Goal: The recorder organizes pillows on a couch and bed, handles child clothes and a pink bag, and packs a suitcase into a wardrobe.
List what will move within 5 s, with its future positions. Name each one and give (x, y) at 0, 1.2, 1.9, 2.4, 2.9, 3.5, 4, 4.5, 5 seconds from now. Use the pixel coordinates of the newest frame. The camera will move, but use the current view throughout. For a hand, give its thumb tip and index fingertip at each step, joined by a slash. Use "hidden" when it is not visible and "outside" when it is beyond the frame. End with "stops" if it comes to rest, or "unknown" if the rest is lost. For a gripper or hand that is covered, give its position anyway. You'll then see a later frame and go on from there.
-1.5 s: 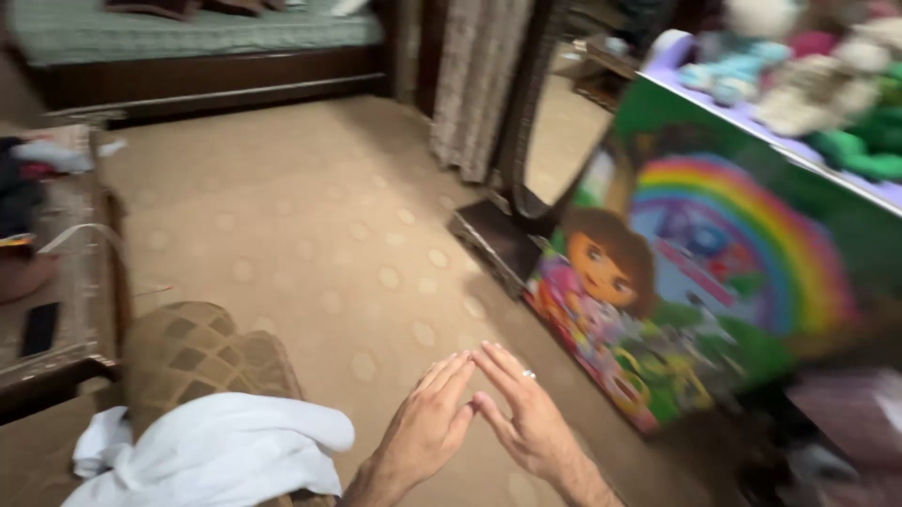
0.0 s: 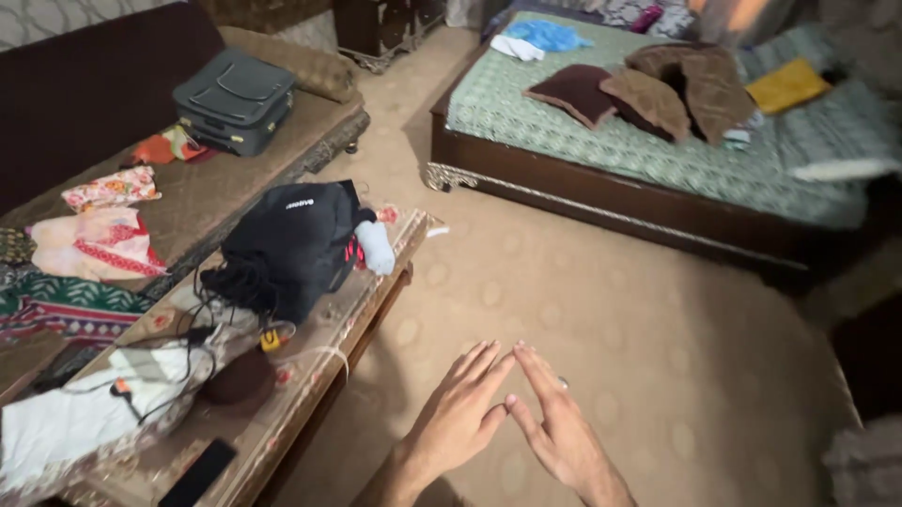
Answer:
left hand: (501, 405)/(507, 351) (469, 97)/(467, 77) (434, 12)/(432, 14) (417, 20)/(403, 17) (371, 6)/(357, 9) outside/(275, 1) (247, 3)/(228, 8) (223, 50)/(205, 58) (233, 131)/(217, 141)
right hand: (510, 397)/(520, 346) (470, 98)/(471, 79) (460, 19)/(452, 17) (411, 23)/(403, 20) (369, 20)/(354, 16) (287, 12)/(271, 9) (243, 11)/(223, 11) (221, 38)/(199, 33) (234, 95)/(218, 85)

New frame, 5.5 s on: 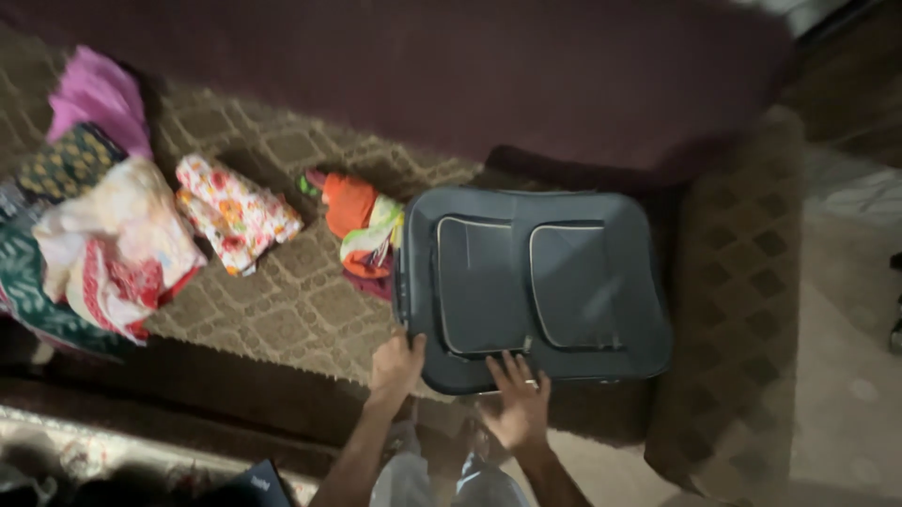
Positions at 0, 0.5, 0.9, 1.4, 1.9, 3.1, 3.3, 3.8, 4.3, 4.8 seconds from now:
dark gray suitcase: (530, 289) (635, 276) (723, 285) (849, 298) (854, 313) (793, 396) (810, 444) outside hidden hidden
left hand: (417, 340)/(403, 339) (582, 299)/(556, 296) outside outside outside (897, 432)/(842, 360) (872, 501)/(822, 411) outside outside outside
right hand: (480, 412)/(487, 356) (620, 381)/(626, 349) (705, 379)/(715, 371) (873, 359)/(868, 355) (882, 390)/(885, 363) outside outside outside unknown

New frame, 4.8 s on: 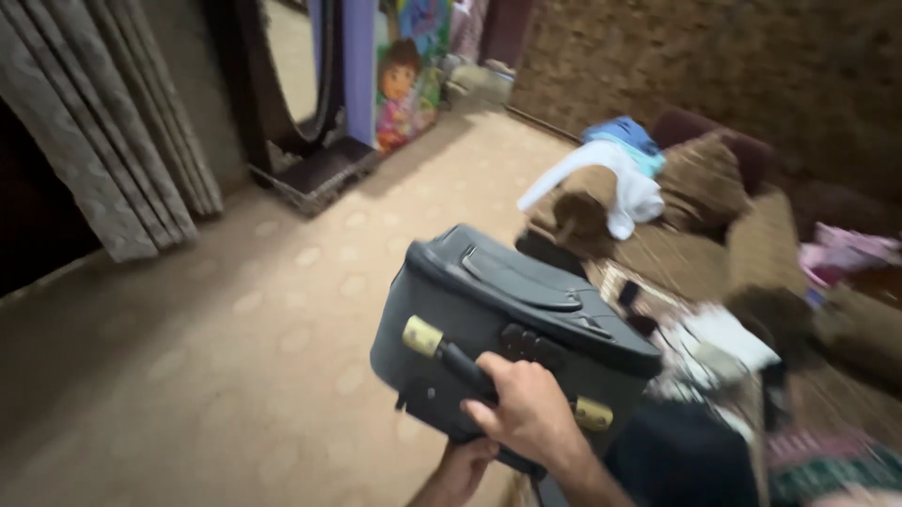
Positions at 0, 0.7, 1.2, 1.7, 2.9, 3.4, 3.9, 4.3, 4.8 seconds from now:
dark gray suitcase: (510, 345) (472, 134) (522, 86) (557, 60) (673, 60) (735, 78) (792, 100) (832, 98) (856, 105)
wood-patterned wardrobe door: (747, 70) (747, 70) (747, 70) (747, 70) (747, 70) (747, 70) (747, 70) (747, 70) (798, 46)
left hand: (495, 455)/(495, 414) (474, 182)/(471, 179) (505, 100)/(504, 113) (547, 55)/(539, 54) (669, 59)/(670, 63) (724, 84)/(722, 88) (777, 105)/(769, 105) (823, 81)/(821, 83) (839, 64)/(827, 58)
right hand: (468, 406)/(484, 377) (463, 126)/(469, 120) (511, 68)/(518, 68) (557, 50)/(561, 48) (686, 53)/(687, 53) (744, 67)/(741, 67) (797, 89)/(795, 90) (833, 101)/(830, 100) (859, 109)/(856, 108)

